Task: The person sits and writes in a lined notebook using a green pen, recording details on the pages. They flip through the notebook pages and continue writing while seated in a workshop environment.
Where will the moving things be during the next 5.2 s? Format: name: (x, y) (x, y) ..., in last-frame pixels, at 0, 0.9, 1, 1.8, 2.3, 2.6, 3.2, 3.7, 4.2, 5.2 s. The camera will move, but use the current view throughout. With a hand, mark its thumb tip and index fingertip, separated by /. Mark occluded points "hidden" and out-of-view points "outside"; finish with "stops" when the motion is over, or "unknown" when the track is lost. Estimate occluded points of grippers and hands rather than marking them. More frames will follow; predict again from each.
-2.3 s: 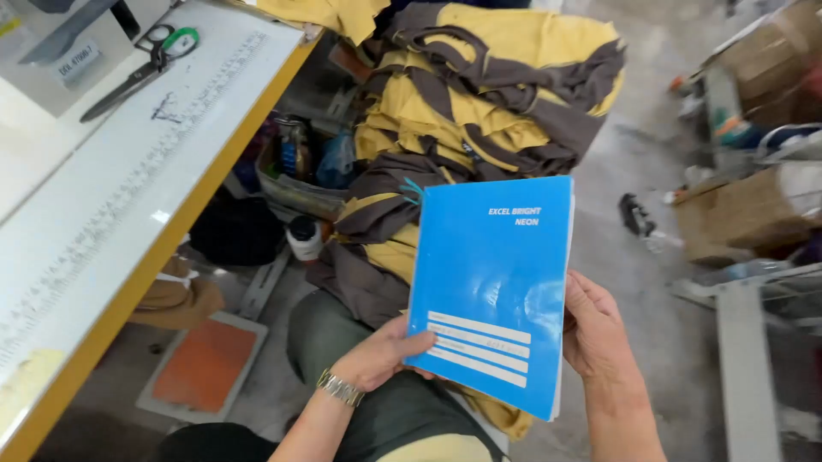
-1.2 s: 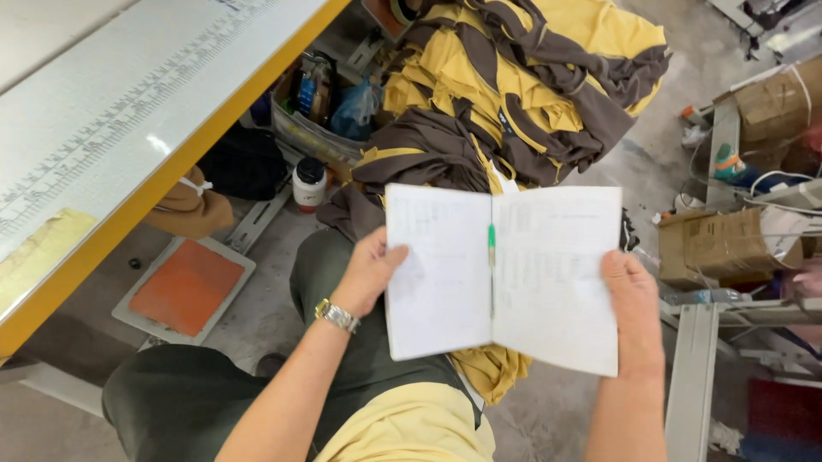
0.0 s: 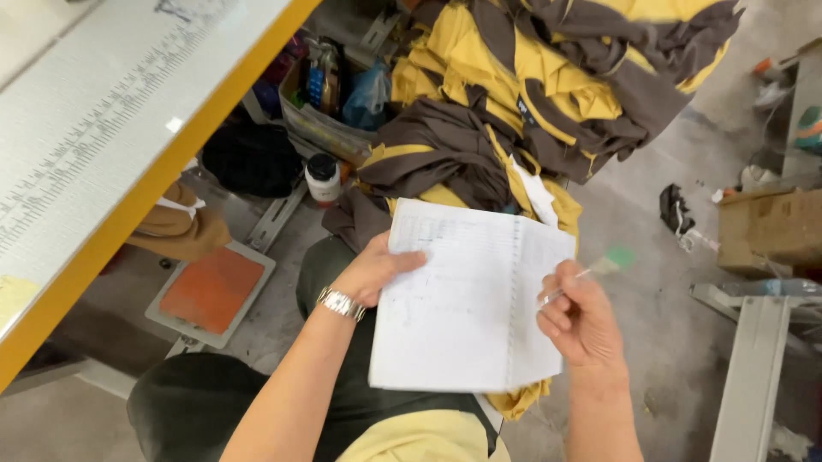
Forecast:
blue-covered lined notebook: (473, 296) (473, 311) (474, 311) (486, 309) stops
green-capped pen: (586, 275) (462, 315) (464, 313) (469, 305) (467, 307) (465, 307) (465, 309) (467, 308) (470, 312) (479, 316)
left hand: (438, 258)/(433, 237) (414, 275)/(411, 259) (415, 275)/(412, 259) (419, 273)/(416, 261) stops
right hand: (562, 281)/(570, 292) (434, 283)/(443, 282) (435, 278)/(445, 282) (437, 267)/(448, 280) (437, 267)/(448, 280) (436, 268)/(448, 280) (435, 270)/(446, 283) (439, 267)/(448, 282) (442, 269)/(451, 284) (454, 276)/(462, 289)

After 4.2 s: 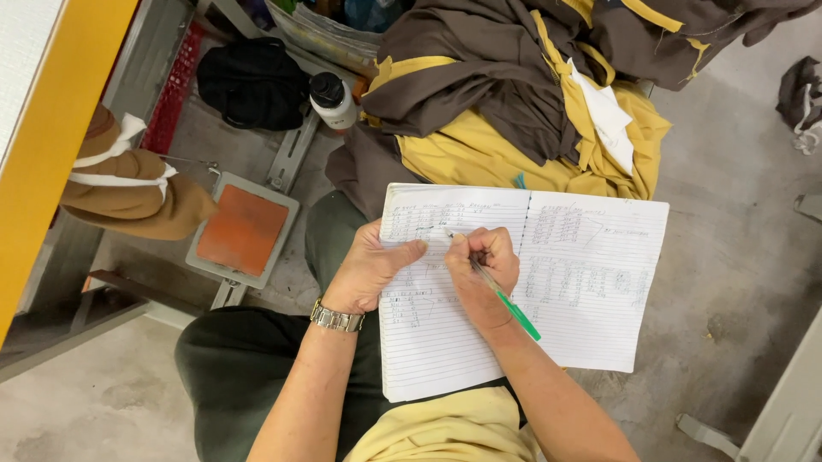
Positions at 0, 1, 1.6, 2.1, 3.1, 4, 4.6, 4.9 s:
green-capped pen: (496, 287) (508, 290) (506, 289) (506, 289) (511, 298) (497, 298) stops
right hand: (461, 233)/(473, 253) (478, 239)/(487, 257) (477, 236)/(487, 255) (479, 237)/(487, 256) (492, 242)/(496, 261) (475, 243)/(484, 264) stops

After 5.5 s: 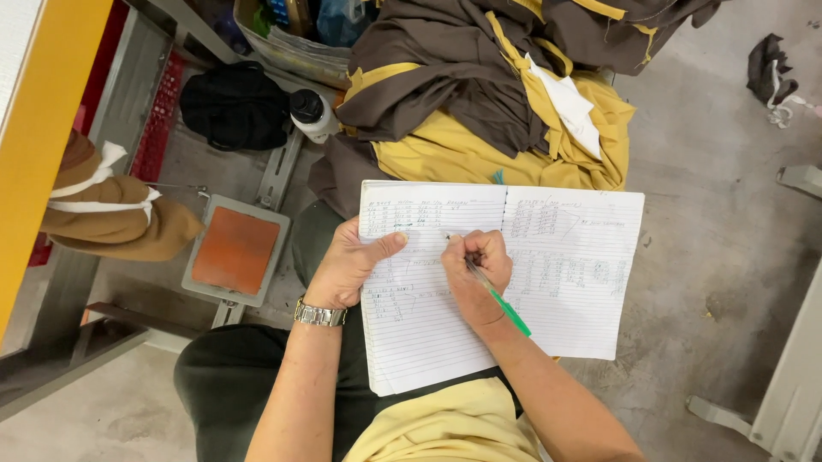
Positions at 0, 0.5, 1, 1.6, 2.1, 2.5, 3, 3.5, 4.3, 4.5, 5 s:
green-capped pen: (489, 286) (491, 286) (492, 267) (492, 267) (497, 269) (495, 268) (497, 271) (496, 273) (488, 283) stops
right hand: (460, 236)/(469, 256) (462, 235)/(469, 256) (460, 217)/(469, 236) (459, 215)/(467, 235) (462, 220)/(470, 240) (459, 219)/(469, 239) (459, 223)/(470, 244) (460, 226)/(470, 245) (454, 234)/(466, 254) stops

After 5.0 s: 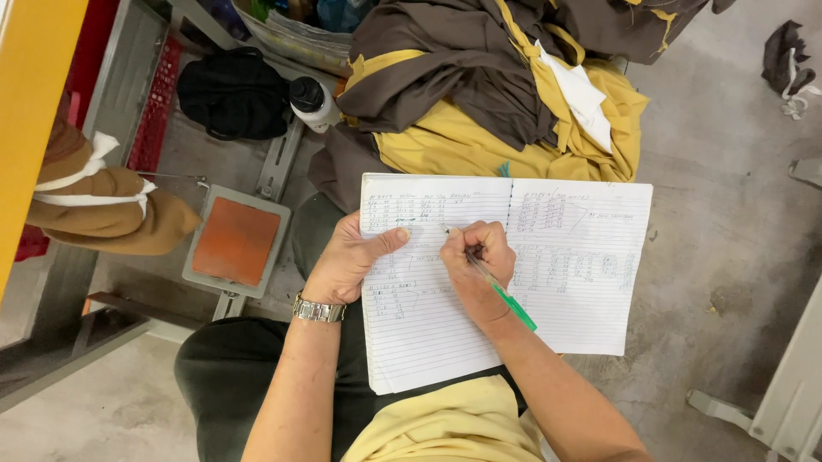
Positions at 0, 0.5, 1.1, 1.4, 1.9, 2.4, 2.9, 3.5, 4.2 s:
blue-covered lined notebook: (503, 276) (502, 275) (428, 301) (394, 318) (393, 328) (517, 285) (506, 278) (515, 280) (520, 279)
green-capped pen: (492, 281) (505, 275) (450, 319) (397, 358) (406, 365) (464, 323) (473, 315) stops
left hand: (416, 230)/(410, 216) (413, 228)/(409, 213) (306, 314)/(302, 272) (275, 344)/(268, 298) (287, 346)/(296, 303) (436, 262)/(430, 234) stops
right hand: (456, 228)/(468, 248) (474, 226)/(482, 245) (389, 282)/(401, 296) (338, 337)/(354, 348) (346, 340)/(359, 332) (426, 274)/(439, 281) (440, 264)/(455, 278) stops

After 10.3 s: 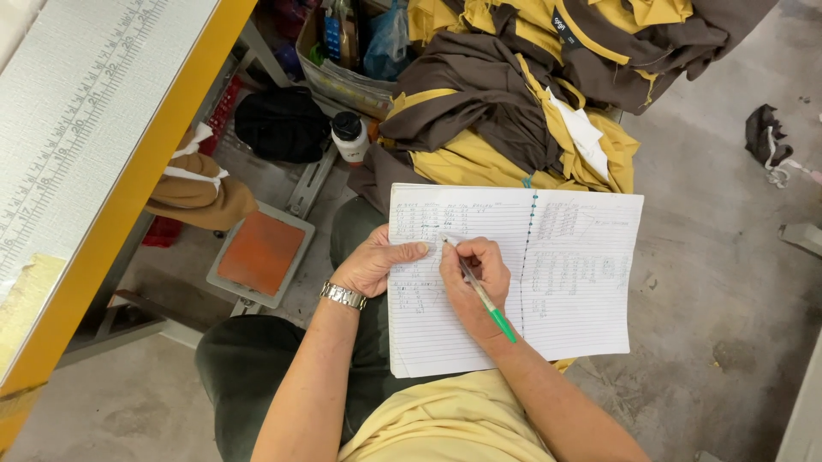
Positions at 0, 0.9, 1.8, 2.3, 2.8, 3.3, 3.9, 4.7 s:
green-capped pen: (480, 291) (471, 275) (478, 285) (474, 281) (475, 280) (480, 290) (478, 294) (467, 298)
right hand: (452, 247)/(464, 254) (446, 240)/(456, 239) (449, 249)/(457, 251) (448, 247)/(454, 249) (449, 247)/(456, 248) (452, 256)/(459, 259) (453, 258)/(453, 253) (442, 255)/(453, 267)

